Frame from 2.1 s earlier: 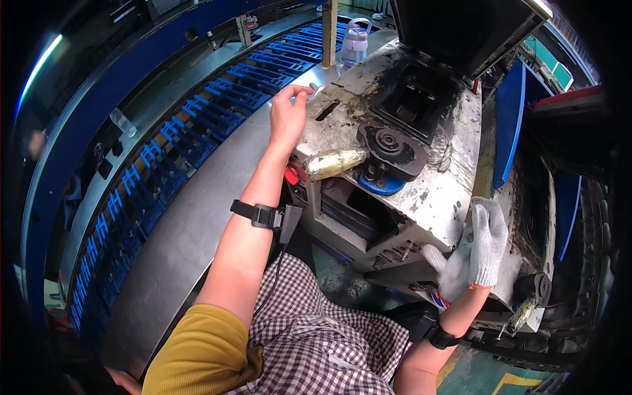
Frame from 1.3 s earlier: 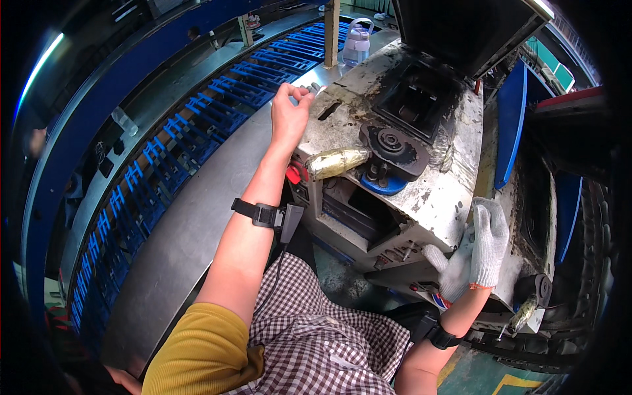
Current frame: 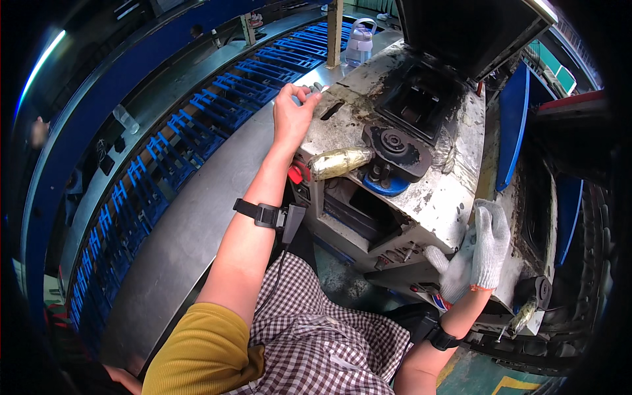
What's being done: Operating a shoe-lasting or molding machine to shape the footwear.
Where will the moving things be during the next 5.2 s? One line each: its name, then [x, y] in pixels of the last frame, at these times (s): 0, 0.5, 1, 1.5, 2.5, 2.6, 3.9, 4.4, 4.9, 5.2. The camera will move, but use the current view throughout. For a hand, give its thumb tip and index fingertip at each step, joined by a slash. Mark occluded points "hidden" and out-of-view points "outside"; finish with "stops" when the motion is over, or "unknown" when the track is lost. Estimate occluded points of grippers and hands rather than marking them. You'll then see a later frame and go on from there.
left hand: [318, 95]/[301, 103] [311, 94]/[302, 97] [303, 89]/[307, 93] [299, 85]/[306, 94] [304, 87]/[306, 95] [303, 87]/[305, 93] [302, 82]/[308, 98] [306, 89]/[309, 88] [301, 96]/[309, 95] [299, 90]/[304, 89]

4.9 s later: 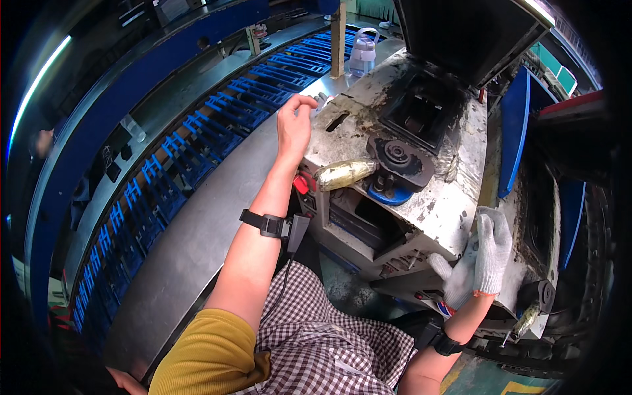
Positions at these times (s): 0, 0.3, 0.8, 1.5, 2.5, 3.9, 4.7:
left hand: [306, 106]/[313, 105] [304, 100]/[309, 100] [304, 94]/[306, 97] [310, 98]/[310, 104] [308, 97]/[306, 99] [274, 91]/[287, 112] [265, 92]/[277, 110]

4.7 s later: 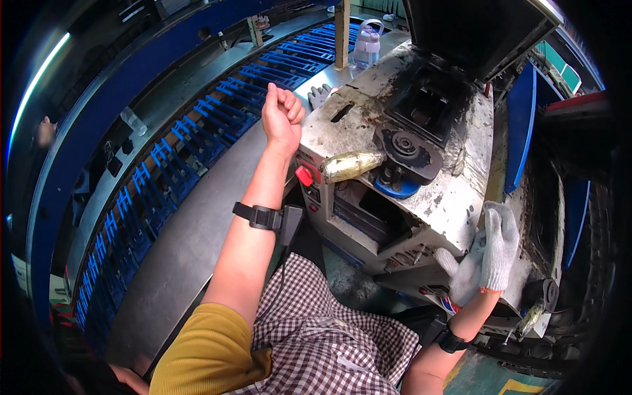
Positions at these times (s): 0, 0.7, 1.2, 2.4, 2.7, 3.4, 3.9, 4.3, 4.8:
left hand: [268, 82]/[280, 100] [289, 97]/[288, 91] [287, 109]/[288, 92] [284, 104]/[284, 96] [284, 106]/[284, 96] [287, 101]/[284, 93] [290, 98]/[286, 89] [274, 84]/[283, 96] [278, 86]/[283, 103]

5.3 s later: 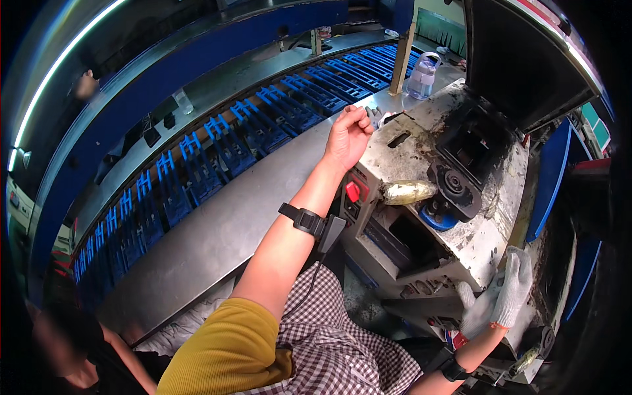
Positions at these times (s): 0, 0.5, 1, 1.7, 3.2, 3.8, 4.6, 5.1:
left hand: [359, 110]/[352, 112] [264, 151]/[270, 143] [241, 181]/[251, 170] [247, 179]/[252, 173] [238, 170]/[246, 165] [250, 170]/[247, 168] [252, 164]/[246, 164] [336, 100]/[348, 102]

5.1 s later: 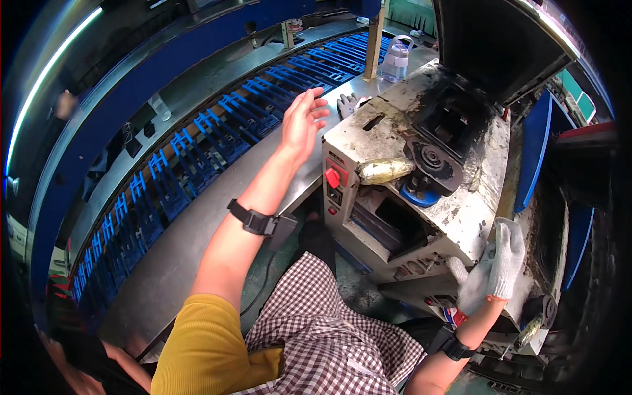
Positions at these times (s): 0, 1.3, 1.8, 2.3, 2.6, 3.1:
loose white work glove: [473, 284] [373, 270] [328, 270] stops
left hand: [308, 91]/[320, 92] [346, 93]/[336, 87] [350, 98]/[341, 89] [356, 103]/[349, 90] [365, 107]/[358, 91] [357, 103]/[348, 89]
right hand: [504, 225]/[500, 221] [391, 248]/[393, 236] [336, 221]/[327, 209] [321, 226]/[327, 221] [320, 223]/[331, 222] [320, 230]/[327, 224]

